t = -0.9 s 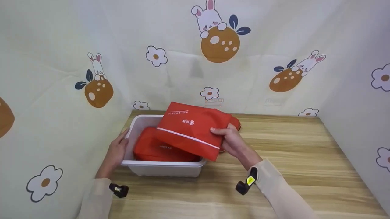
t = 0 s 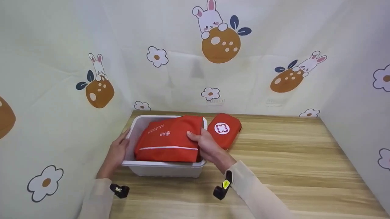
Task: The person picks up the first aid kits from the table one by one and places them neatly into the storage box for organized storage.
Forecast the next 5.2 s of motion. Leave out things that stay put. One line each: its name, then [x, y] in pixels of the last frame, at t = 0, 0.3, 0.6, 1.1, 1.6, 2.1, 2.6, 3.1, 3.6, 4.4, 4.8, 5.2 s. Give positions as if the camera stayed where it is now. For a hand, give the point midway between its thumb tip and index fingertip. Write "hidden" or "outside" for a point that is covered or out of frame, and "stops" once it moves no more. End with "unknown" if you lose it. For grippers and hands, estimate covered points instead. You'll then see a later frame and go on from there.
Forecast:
right hand: [184, 130] [179, 133] [182, 132] [189, 136] [191, 140] [202, 141] [215, 141] [224, 142] [226, 145] [222, 146] [224, 146] [230, 145]

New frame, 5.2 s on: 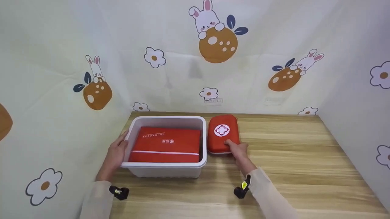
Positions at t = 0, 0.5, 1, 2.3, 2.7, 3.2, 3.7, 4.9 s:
red hard first aid case with white emblem: [223, 133] [228, 133] [230, 130] [215, 118] [201, 120] [182, 129] [165, 139] [164, 144]
right hand: [229, 144] [238, 139] [242, 137] [233, 124] [221, 123] [204, 125] [187, 129] [190, 140]

